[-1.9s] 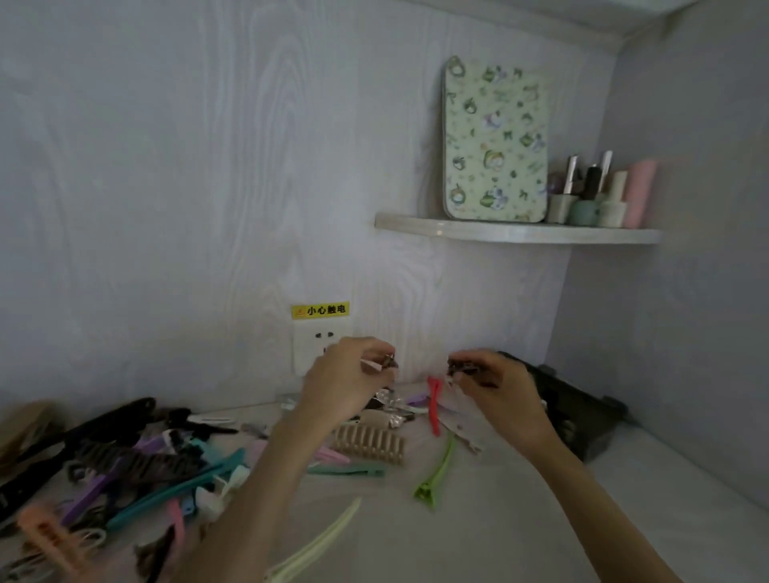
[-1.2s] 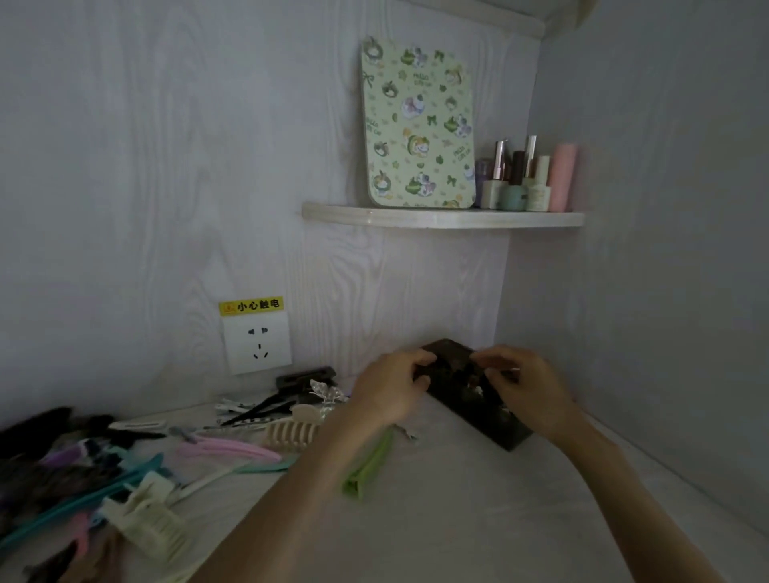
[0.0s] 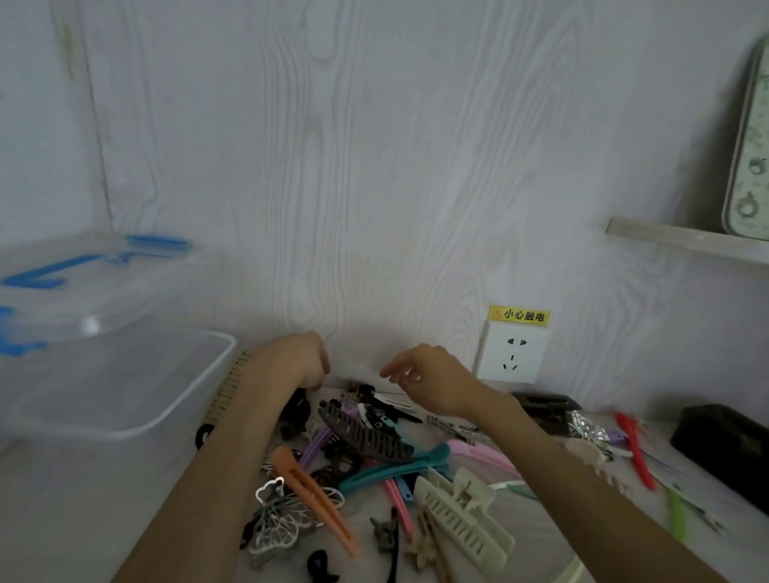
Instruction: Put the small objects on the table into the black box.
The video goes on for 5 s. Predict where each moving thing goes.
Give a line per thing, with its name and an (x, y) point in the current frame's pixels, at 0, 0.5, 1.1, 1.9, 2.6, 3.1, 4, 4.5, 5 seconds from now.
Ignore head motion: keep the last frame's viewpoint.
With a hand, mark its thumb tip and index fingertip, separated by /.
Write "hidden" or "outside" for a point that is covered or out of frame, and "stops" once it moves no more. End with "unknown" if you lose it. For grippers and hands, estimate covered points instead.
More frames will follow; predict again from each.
dark brown comb claw clip: (364, 434) (364, 434) (364, 434) (364, 434) (364, 434) (364, 434) (359, 434) (356, 409) (354, 389)
small black claw clip: hidden (375, 395) (390, 398) (440, 381) outside hidden hidden hidden hidden
small dark claw clip: hidden hidden hidden (365, 374) outside hidden hidden hidden hidden
small black flower clip: hidden hidden hidden (413, 429) (413, 429) (413, 429) (408, 418) (428, 412) (434, 538)
left hand: (312, 382)/(324, 363) (329, 401)/(342, 394) (357, 381)/(362, 373) (379, 386)/(381, 377) outside (761, 472)/outside (367, 454)/(376, 424) (399, 400)/(394, 390) (348, 496)/(358, 472)
right hand: (399, 372)/(379, 372) (386, 395)/(354, 386) (380, 404)/(376, 381) (434, 387)/(432, 378) outside outside (414, 428)/(394, 405) (446, 417)/(422, 410) (425, 546)/(434, 556)

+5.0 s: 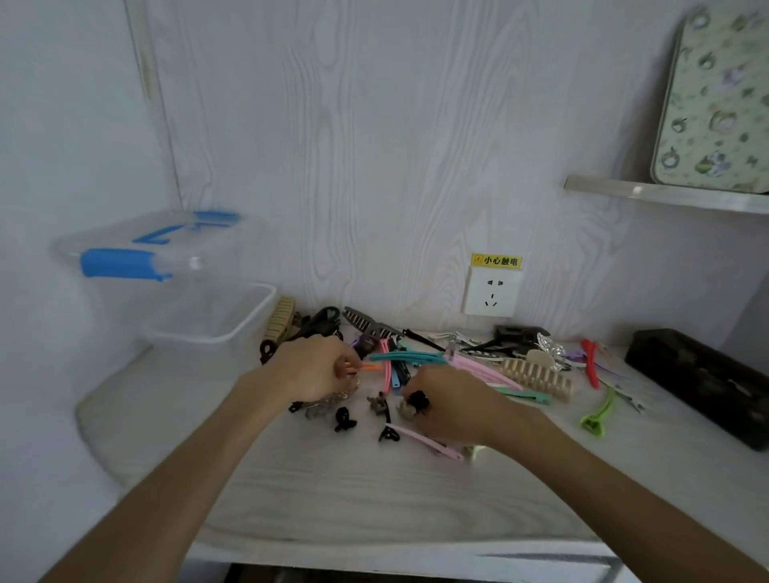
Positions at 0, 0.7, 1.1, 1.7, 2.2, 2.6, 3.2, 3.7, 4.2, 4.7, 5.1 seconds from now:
small black flower clip: (417, 400) (433, 398) (451, 371) hidden hidden hidden hidden hidden hidden hidden hidden
small tan star clip: (406, 410) (416, 398) (436, 366) (563, 347) (755, 358) hidden hidden hidden hidden hidden hidden
small black knot clip: (344, 420) (363, 401) (362, 395) hidden hidden hidden hidden hidden hidden hidden hidden
small gray square clip: (377, 404) (380, 404) (378, 398) (507, 328) hidden hidden hidden hidden hidden hidden hidden
small brown claw clip: hidden hidden hidden hidden hidden hidden hidden (311, 375) (311, 375) (305, 376) (295, 386)
left hand: (360, 380)/(368, 369) (376, 421)/(391, 380) (381, 411)/(386, 385) (518, 340)/(510, 328) (752, 360)/(727, 353) (629, 326)/(632, 320) (330, 363)/(340, 338) (312, 348)/(323, 337) (305, 353)/(308, 344) (315, 345)/(307, 342) (309, 353)/(306, 355)
right hand: (411, 404)/(418, 414) (418, 411)/(403, 392) (425, 375)/(431, 358) (567, 351)/(576, 348) (757, 361)/(753, 354) (739, 357)/(713, 349) (452, 345)/(438, 345) (372, 345)/(362, 335) (353, 343)/(337, 347) (364, 356)/(359, 358) (330, 346)/(331, 345)

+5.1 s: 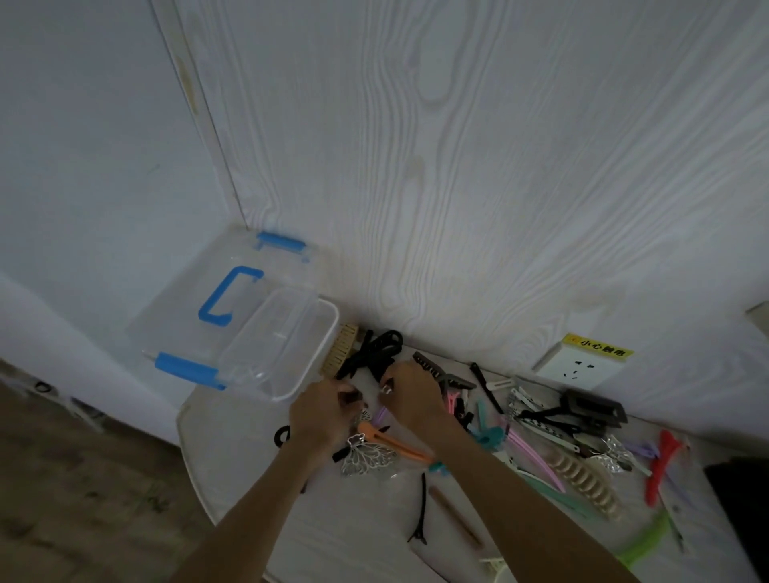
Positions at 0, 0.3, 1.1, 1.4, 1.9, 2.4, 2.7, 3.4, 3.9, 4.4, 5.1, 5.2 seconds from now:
large black oval claw clip: (376, 352) (376, 352) (376, 352) (376, 352) (376, 352) (376, 352) (376, 352) (386, 355) (410, 409) stops
tan arched claw clip: (341, 349) (341, 349) (341, 349) (341, 349) (341, 349) (341, 349) (341, 349) (342, 346) (355, 380) (369, 418) stops
long orange hair clip: (394, 445) (394, 445) (394, 445) (394, 445) (394, 445) (384, 438) (378, 439) (393, 466) stops
small brown claw clip: (350, 397) (349, 373) outside hidden hidden hidden hidden hidden hidden hidden hidden hidden
small pale claw clip: (387, 387) (421, 377) outside hidden hidden hidden hidden hidden hidden hidden hidden hidden
small gray-brown claw clip: hidden hidden hidden hidden hidden hidden hidden hidden (358, 331) (358, 331) (373, 357) (389, 356)
left hand: (363, 399)/(360, 392) (366, 377)/(361, 365) outside (757, 531)/(754, 503) (440, 425)/(445, 411) (356, 465)/(352, 421) (312, 440)/(333, 413) (370, 375)/(366, 336) (347, 384)/(356, 353) (364, 387)/(368, 378) (307, 435)/(321, 413) (313, 423)/(326, 410)
right hand: (384, 388)/(386, 378) (415, 381)/(413, 377) outside outside (513, 416)/(495, 413) (408, 422)/(403, 425) (430, 431)/(416, 421) (415, 351)/(397, 335) (383, 343)/(370, 338) (392, 352)/(380, 344) (375, 357)/(368, 353) (392, 355)/(382, 351)

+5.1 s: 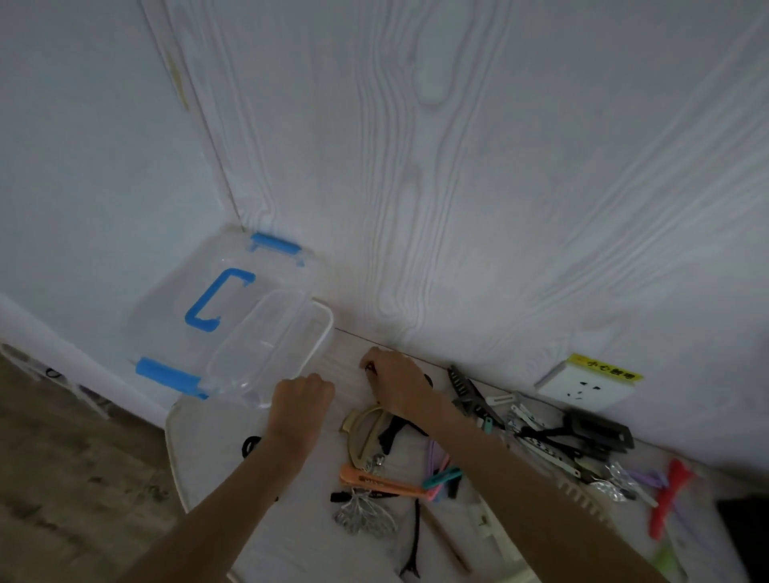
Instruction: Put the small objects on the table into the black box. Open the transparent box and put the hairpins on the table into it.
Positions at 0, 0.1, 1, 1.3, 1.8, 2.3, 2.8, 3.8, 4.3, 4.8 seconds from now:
transparent box with blue latches: (228, 321) (228, 321) (228, 321) (228, 321) (228, 321) (228, 321) (228, 321) (248, 325) (413, 377) outside
transparent lid with blue handle: (220, 301) (220, 301) (220, 301) (220, 301) (220, 301) (220, 301) (220, 301) (230, 306) (417, 355) outside
small white triangular clip: hidden hidden (383, 376) (372, 371) (604, 499) outside outside stops
small gray-brown claw clip: (370, 365) (386, 366) (401, 367) (415, 375) (703, 543) hidden hidden hidden hidden hidden
left hand: (297, 445)/(312, 422) (304, 432)/(318, 420) (382, 372)/(381, 369) (374, 361)/(374, 356) (603, 490)/(630, 515) outside (609, 511)/(644, 518) (194, 354)/(199, 372) (338, 389)/(343, 392) outside
right hand: (372, 366)/(366, 361) (389, 365)/(379, 360) (395, 377)/(395, 367) (401, 379)/(402, 372) (673, 534)/(673, 522) outside (718, 535)/(690, 516) (271, 328)/(314, 292) (526, 360)/(528, 329) outside

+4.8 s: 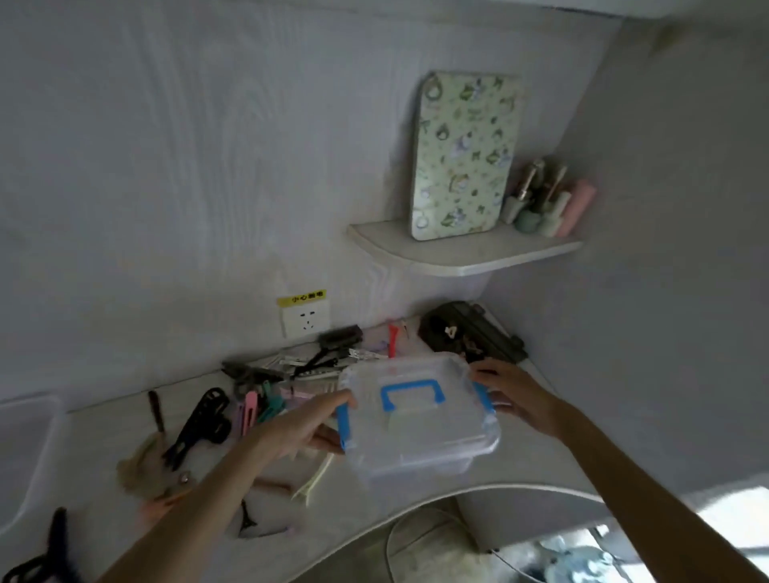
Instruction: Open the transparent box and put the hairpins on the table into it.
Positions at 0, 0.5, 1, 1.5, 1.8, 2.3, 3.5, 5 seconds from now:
transparent box with blue latches: (417, 427) (464, 427) (472, 432) (474, 429) (472, 422) (474, 418) (495, 425) (495, 425)
transparent lid with blue handle: (415, 403) (462, 411) (465, 414) (462, 407) (494, 360) (595, 353) (594, 384) (594, 384)
beige ribbed claw clip: (346, 388) (346, 388) (346, 388) (346, 388) (346, 388) (346, 388) (346, 388) (371, 361)
silver butterfly claw clip: (360, 360) (360, 360) (360, 360) (360, 360) (360, 360) (360, 360) (360, 360) (472, 337)
left hand: (359, 406)/(355, 413) (418, 397)/(411, 403) (413, 394)/(402, 410) (416, 405)/(398, 391) (444, 369)/(425, 347) (413, 398)/(418, 362) (393, 399)/(397, 395) (366, 350)/(358, 348)
right hand: (468, 381)/(464, 376) (519, 406)/(515, 406) (528, 416)/(530, 426) (517, 420)/(534, 410) (569, 382)/(573, 358) (653, 320)/(645, 292) (481, 339)/(472, 337) (473, 327)/(465, 335)

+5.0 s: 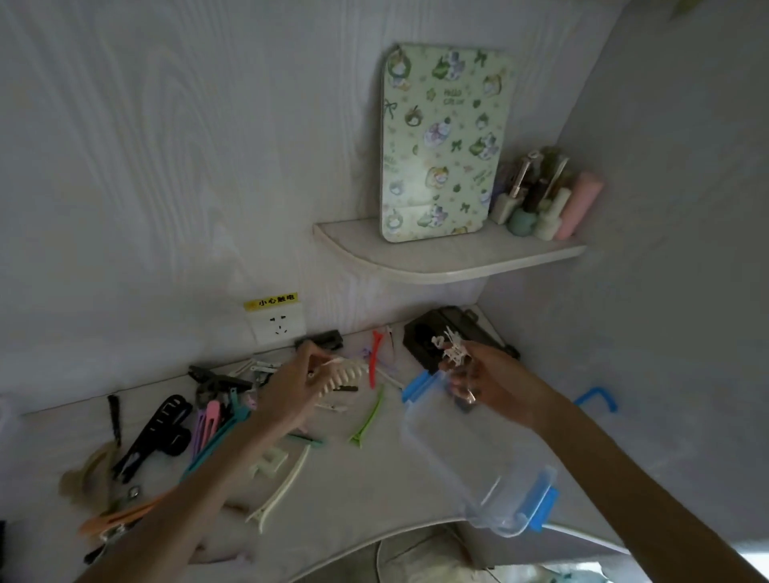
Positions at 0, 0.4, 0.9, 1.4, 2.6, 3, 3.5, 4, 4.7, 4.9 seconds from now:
beige ribbed claw clip: (341, 375) (472, 423) (470, 469) (476, 458) (476, 458) (476, 458) (476, 458) (476, 458) hidden hidden
silver butterfly claw clip: (454, 353) (537, 405) (501, 464) (493, 484) (493, 484) (493, 484) (493, 484) (493, 484) hidden hidden
black rectangular claw clip: (320, 341) (320, 341) (320, 341) (320, 341) (341, 333) (460, 407) (454, 431) (454, 431) hidden hidden
large black oval claw clip: (156, 434) (156, 434) (156, 434) (156, 434) (145, 404) (342, 331) (460, 403) (460, 429) (460, 429) hidden
tan arched claw clip: (90, 477) (90, 477) (90, 477) (90, 477) (90, 477) (90, 477) (90, 477) (90, 477) (83, 480) (81, 461)
cream rectangular claw clip: (272, 462) (272, 462) (272, 462) (272, 462) (272, 462) (272, 462) (272, 462) (272, 462) (249, 450) (277, 427)
left hand: (335, 363)/(327, 361) (468, 394)/(464, 405) (473, 441)/(464, 437) (412, 396)/(426, 388) (122, 405)/(121, 409) (324, 327)/(322, 332) (457, 391)/(450, 388) (349, 388)/(353, 384) (56, 488)/(62, 483) (43, 453)/(53, 454)
right hand: (455, 342)/(443, 353) (527, 389)/(515, 392) (500, 459)/(497, 443) (450, 389)/(438, 386) (342, 355)/(354, 341) (465, 427)/(464, 404) (512, 426)/(493, 409) (394, 382)/(382, 384) (234, 458)/(240, 401) (252, 437)/(269, 400)

